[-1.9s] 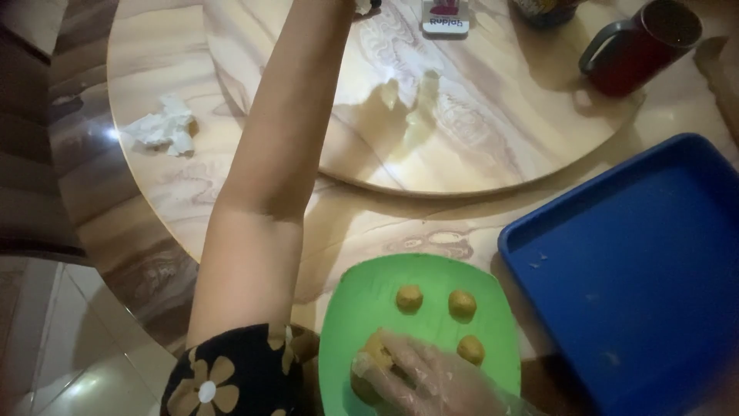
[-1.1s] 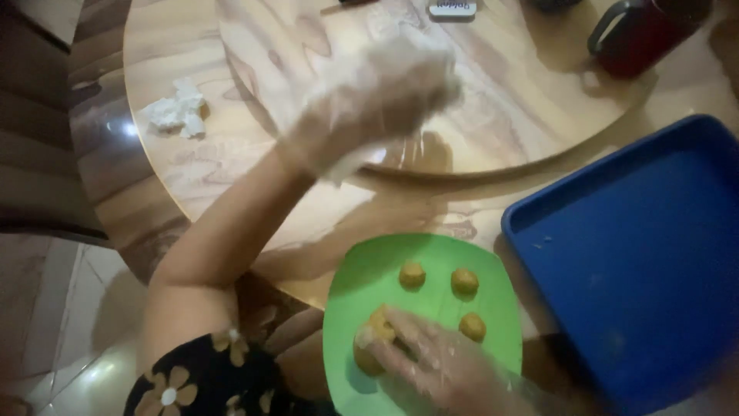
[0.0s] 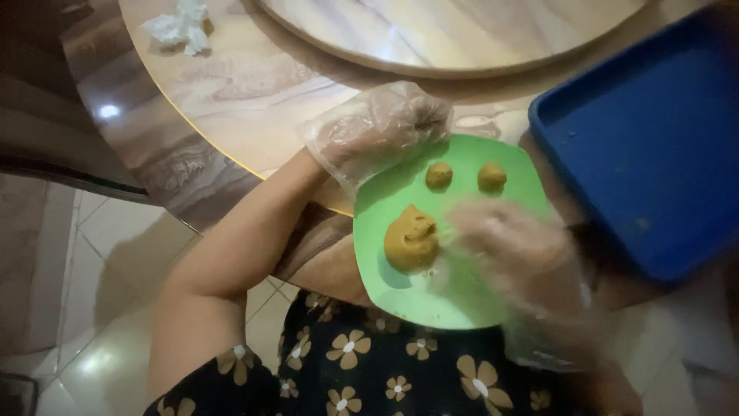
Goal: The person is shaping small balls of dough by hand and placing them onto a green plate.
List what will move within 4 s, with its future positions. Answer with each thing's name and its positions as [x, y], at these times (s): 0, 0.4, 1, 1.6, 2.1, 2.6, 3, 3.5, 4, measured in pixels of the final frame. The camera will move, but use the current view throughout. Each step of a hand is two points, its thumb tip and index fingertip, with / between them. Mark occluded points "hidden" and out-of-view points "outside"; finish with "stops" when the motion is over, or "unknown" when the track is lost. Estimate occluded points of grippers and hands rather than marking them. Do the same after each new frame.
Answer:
left hand: [436, 133]/[427, 143] [440, 138]/[425, 152] [448, 142]/[446, 144] [432, 135]/[422, 150] [432, 129]/[415, 141] [443, 132]/[422, 151] [443, 137]/[434, 143] [446, 139]/[447, 134] [447, 137]/[448, 136]
right hand: [466, 237]/[454, 219] [410, 264]/[408, 223] [428, 240]/[432, 231] [426, 251]/[425, 233] [472, 245]/[457, 221] [436, 245]/[445, 240] [428, 241]/[427, 229] [441, 253]/[433, 208] [441, 242]/[425, 207]

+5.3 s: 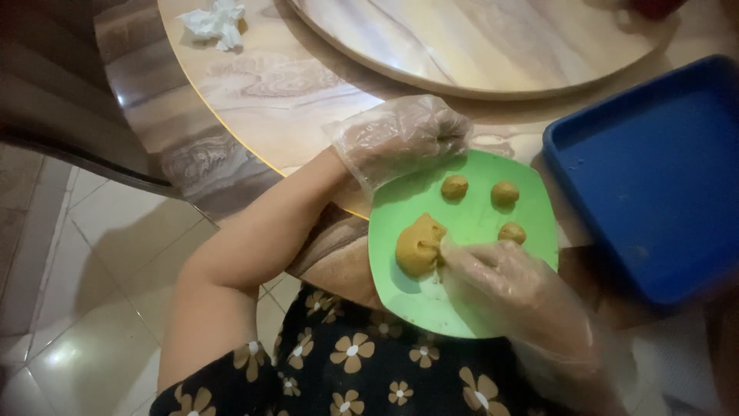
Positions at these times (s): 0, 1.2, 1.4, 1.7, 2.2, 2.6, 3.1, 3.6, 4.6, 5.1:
small yellow dough ball: [448, 253] [459, 270] [466, 278] [477, 273] [493, 276] [505, 278] [502, 274] [510, 279] [503, 255] [505, 256]
right hand: [458, 272]/[446, 252] [469, 286]/[458, 269] [497, 298]/[476, 278] [582, 245]/[566, 258] [467, 264]/[478, 278] [501, 283]/[506, 265] [515, 286]/[505, 278] [501, 230]/[506, 222] [497, 266]/[507, 257] [514, 268]/[515, 258]

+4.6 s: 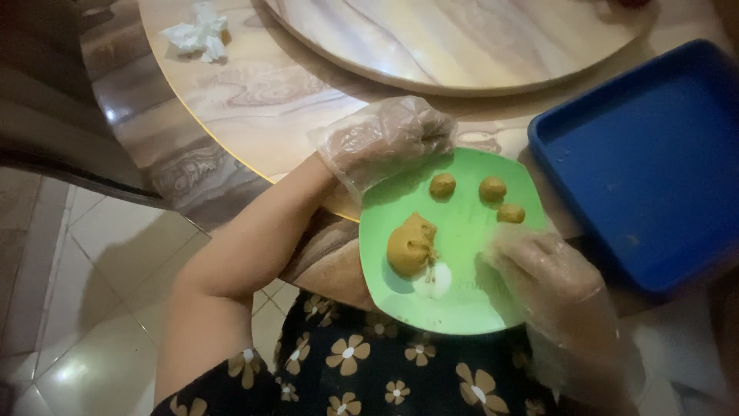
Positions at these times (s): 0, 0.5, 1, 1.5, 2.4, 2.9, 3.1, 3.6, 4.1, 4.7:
small yellow dough ball: [494, 252] [497, 252] [500, 248] [510, 254] hidden hidden hidden hidden hidden hidden
left hand: [454, 146]/[423, 158] [442, 146]/[432, 156] [448, 141]/[433, 156] [457, 148]/[428, 159] [451, 152]/[451, 155] [456, 155]/[459, 152] [453, 152]/[455, 148] [452, 155]/[450, 152] [453, 152]/[452, 153] [451, 148]/[432, 154]
right hand: [489, 263]/[499, 253] [506, 264]/[507, 254] [487, 265]/[495, 244] [526, 248]/[518, 249] [436, 241]/[399, 210] [432, 243]/[408, 213] [447, 240]/[425, 212] [432, 251]/[424, 233] [427, 242]/[427, 226] [461, 230]/[451, 216]

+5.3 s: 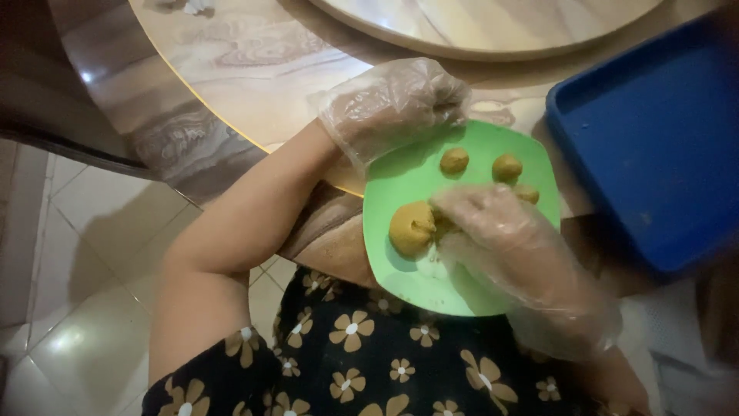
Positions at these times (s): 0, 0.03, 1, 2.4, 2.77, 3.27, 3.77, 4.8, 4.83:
small yellow dough ball: [443, 221] [444, 221] hidden hidden [478, 220] [476, 211] [475, 183] [484, 206] [486, 205]
right hand: [440, 230]/[430, 201] [436, 218]/[423, 208] [515, 202]/[507, 170] [455, 213]/[456, 203] [502, 217]/[490, 198] [479, 230]/[473, 203] [544, 206]/[541, 181] [496, 222]/[485, 193] [511, 214]/[500, 185]

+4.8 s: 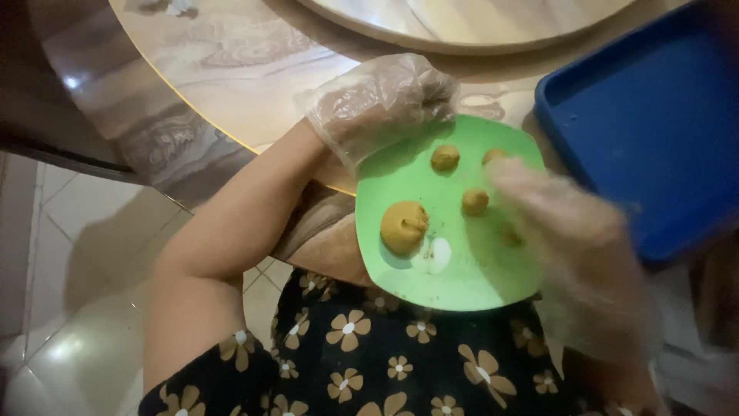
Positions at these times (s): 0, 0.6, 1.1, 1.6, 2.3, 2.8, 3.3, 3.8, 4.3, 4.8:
small yellow dough ball: [475, 202] [462, 201] [452, 200] [458, 198] [468, 195] [466, 199] [451, 194] [470, 195] stops
left hand: [446, 109]/[427, 119] [453, 113]/[426, 122] [454, 108]/[428, 122] [456, 115]/[426, 124] [453, 109]/[427, 122] [450, 110]/[429, 129] [449, 111]/[434, 126] [451, 121]/[438, 125] [450, 130]/[447, 118] [450, 123]/[446, 115]
right hand: [500, 211]/[487, 182] [458, 215]/[460, 193] [469, 237]/[449, 197] [494, 220]/[478, 212] [422, 238]/[397, 206] [472, 206]/[480, 187] [462, 201]/[458, 183] [424, 245]/[383, 211] [429, 224]/[397, 199] [429, 221]/[400, 200]

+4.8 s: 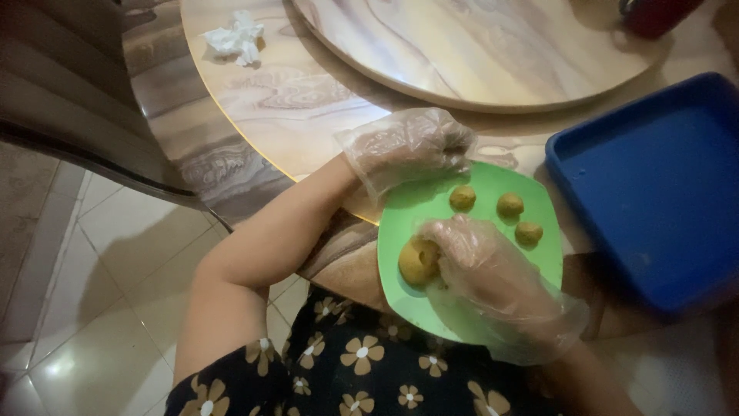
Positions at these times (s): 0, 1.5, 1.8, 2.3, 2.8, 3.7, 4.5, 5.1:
small yellow dough piece: hidden hidden hidden [444, 260] [450, 256] [450, 256] [456, 253] [461, 251]
left hand: [468, 164]/[465, 157] [464, 166]/[456, 161] [466, 168]/[462, 160] [462, 164]/[445, 163] [462, 158]/[441, 162] [465, 160]/[440, 161] [466, 160]/[446, 164] [461, 158]/[440, 160]
right hand: [445, 250]/[419, 229] [448, 252]/[438, 246] [452, 258]/[445, 248] [448, 254]/[451, 254] [479, 268]/[460, 231] [505, 274]/[486, 240] [440, 261]/[442, 255] [473, 273]/[461, 259]

